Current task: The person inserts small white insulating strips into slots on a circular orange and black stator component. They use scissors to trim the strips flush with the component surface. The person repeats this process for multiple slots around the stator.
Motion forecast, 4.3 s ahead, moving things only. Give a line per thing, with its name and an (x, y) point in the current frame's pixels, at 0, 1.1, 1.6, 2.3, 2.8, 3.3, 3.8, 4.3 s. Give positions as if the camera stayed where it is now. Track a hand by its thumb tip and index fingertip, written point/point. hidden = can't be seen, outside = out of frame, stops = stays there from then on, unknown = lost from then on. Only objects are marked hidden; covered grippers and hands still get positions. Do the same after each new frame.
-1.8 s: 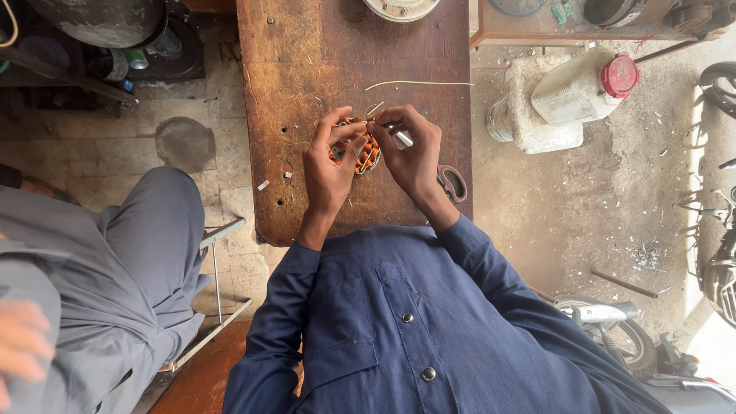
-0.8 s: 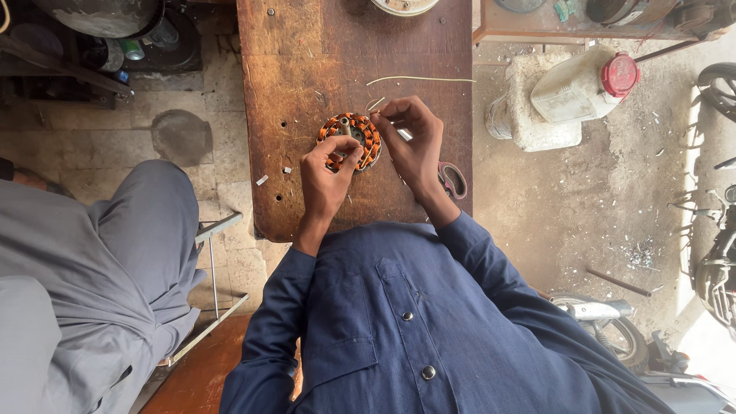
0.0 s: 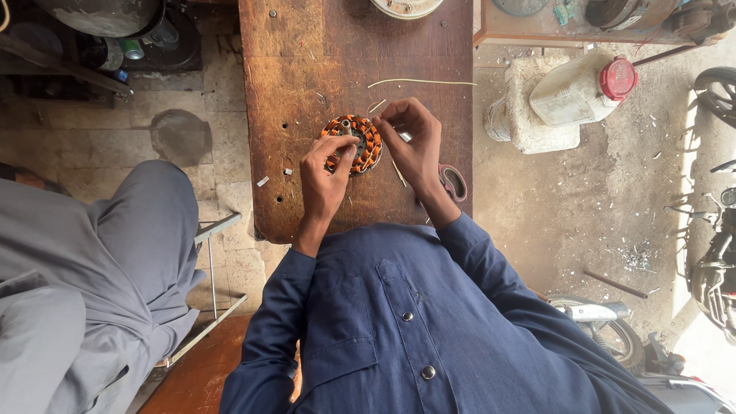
left hand: (352, 147)/(356, 139) (353, 151)/(351, 137) (356, 148)/(344, 130) (360, 154)/(355, 148) (362, 155)/(352, 150) (353, 143)/(349, 132) (357, 146)/(351, 139) (364, 157)/(365, 154)
right hand: (375, 120)/(385, 118) (373, 131)/(383, 126) (368, 134)/(378, 126) (369, 135)/(377, 119) (366, 143)/(375, 122) (370, 132)/(372, 127) (372, 117)/(376, 112) (428, 126)/(431, 123)

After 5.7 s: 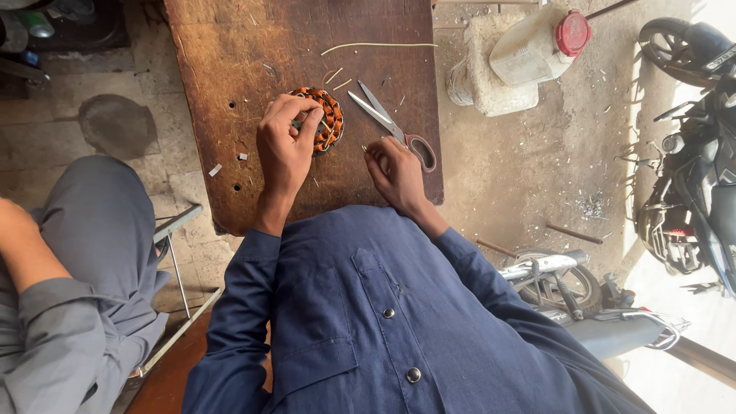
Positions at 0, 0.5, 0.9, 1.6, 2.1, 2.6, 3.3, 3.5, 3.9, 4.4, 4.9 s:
small white insulating strip: (365, 148) (366, 108) (374, 115) (394, 134) (397, 135) (399, 142) (348, 98) (338, 88) (335, 93) stops
left hand: (318, 109)/(317, 106) (309, 104)/(305, 93) (322, 131)/(315, 107) (319, 124)/(306, 96) (327, 134)/(310, 92) (312, 133)/(286, 95) (318, 120)/(282, 83) (323, 118)/(279, 78) (332, 112)/(279, 69) stops
right hand: (370, 157)/(371, 153) (368, 117)/(369, 114) (375, 120)/(377, 119) (394, 139)/(395, 139) (398, 142)/(399, 141) (399, 148)/(399, 147) (348, 108)/(348, 107) (339, 97)/(339, 94) stops

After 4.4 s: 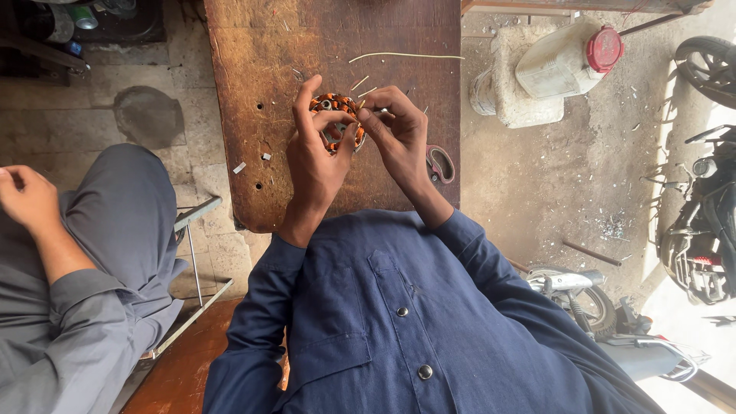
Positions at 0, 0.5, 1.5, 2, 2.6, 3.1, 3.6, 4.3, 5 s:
small white insulating strip: (361, 105) (361, 106) (360, 113) (361, 117) (357, 125) (353, 127) (353, 129) (357, 120) (361, 116)
left hand: (357, 123)/(314, 79) (357, 122)/(314, 78) (359, 126)/(323, 83) (364, 137)/(350, 126) (356, 131)/(348, 126) (354, 134)/(347, 126) (354, 133)/(346, 128) (353, 131)/(350, 120) (353, 112)/(348, 110)
right hand: (361, 114)/(361, 110) (362, 114)/(361, 109) (359, 120)/(362, 115) (363, 117)/(365, 116) (358, 126)/(360, 125) (354, 128)/(357, 123) (360, 119)/(362, 116) (364, 117)/(366, 114) (379, 166)/(387, 164)

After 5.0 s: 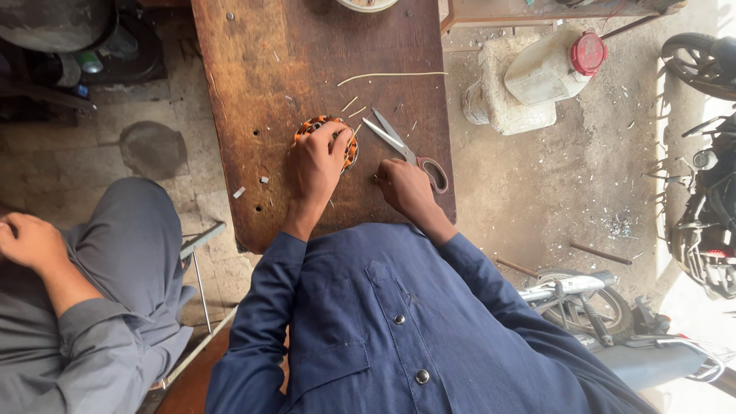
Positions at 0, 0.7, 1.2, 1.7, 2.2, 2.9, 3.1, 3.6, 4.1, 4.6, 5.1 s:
left hand: (346, 130)/(342, 129) (337, 128)/(336, 127) (340, 129)/(339, 127) (334, 140)/(335, 129) (342, 137)/(343, 134) (335, 129)/(338, 127) (331, 127)/(337, 123) (314, 131)/(319, 127) (347, 141)/(345, 134) stops
right hand: (377, 181)/(384, 178) (365, 183)/(373, 180) (351, 142)/(348, 126) (343, 141)/(344, 137) (360, 134)/(358, 115) (341, 139)/(341, 141) (340, 141)/(340, 140) (343, 141)/(341, 139) (347, 135)/(345, 129) (372, 108)/(385, 98) (363, 112)/(375, 99)

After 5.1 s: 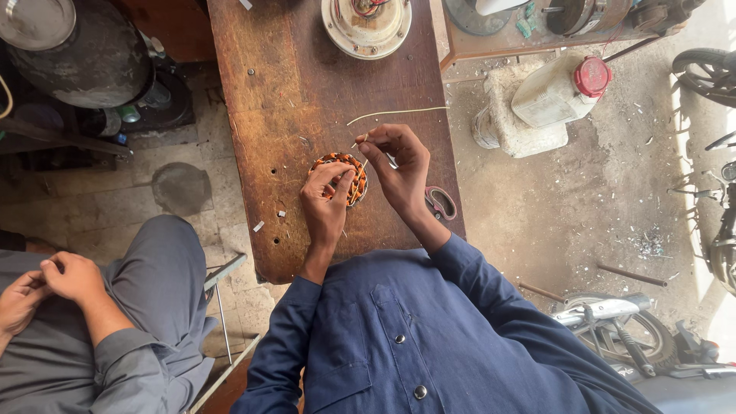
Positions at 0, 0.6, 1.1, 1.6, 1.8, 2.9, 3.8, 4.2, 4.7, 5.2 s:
left hand: (351, 171)/(351, 165) (358, 172)/(357, 167) (359, 172)/(358, 166) (360, 172)/(359, 167) (359, 172)/(359, 166) (359, 173)/(351, 160) (358, 177)/(353, 165) (349, 179)/(345, 173) (252, 205)/(244, 203) (232, 212)/(246, 210)
right hand: (363, 147)/(374, 135) (360, 150)/(371, 141) (361, 150)/(369, 146) (361, 149)/(370, 146) (361, 149)/(369, 146) (359, 164)/(369, 152) (356, 171)/(365, 155) (356, 169)/(357, 164) (357, 167)/(358, 160) (348, 149)/(349, 145)

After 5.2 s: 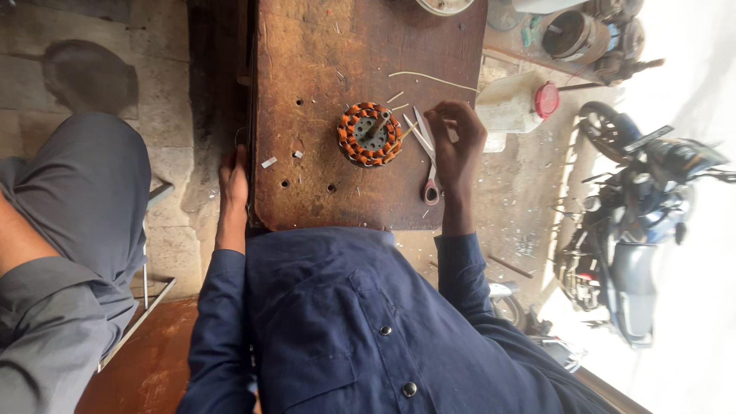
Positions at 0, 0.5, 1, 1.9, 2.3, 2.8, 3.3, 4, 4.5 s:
wooden drawer: (245, 144) (231, 126) (227, 120) (244, 119) (222, 100) (216, 106) (205, 118) stops
left hand: (241, 140)/(249, 140) (221, 125)/(227, 124) (209, 112)/(212, 133) (235, 97)/(241, 120) (191, 94)/(201, 119) (152, 93)/(155, 128) (125, 96)/(129, 125) (214, 146)/(219, 149) (215, 110)/(198, 106)
right hand: (429, 115)/(432, 111) (429, 100)/(432, 99) (423, 104)/(425, 105) (421, 111)/(425, 110) (319, 110)/(320, 101) (350, 111)/(356, 110) (366, 114)/(371, 114) (376, 133)/(381, 133) (373, 137)/(378, 137)

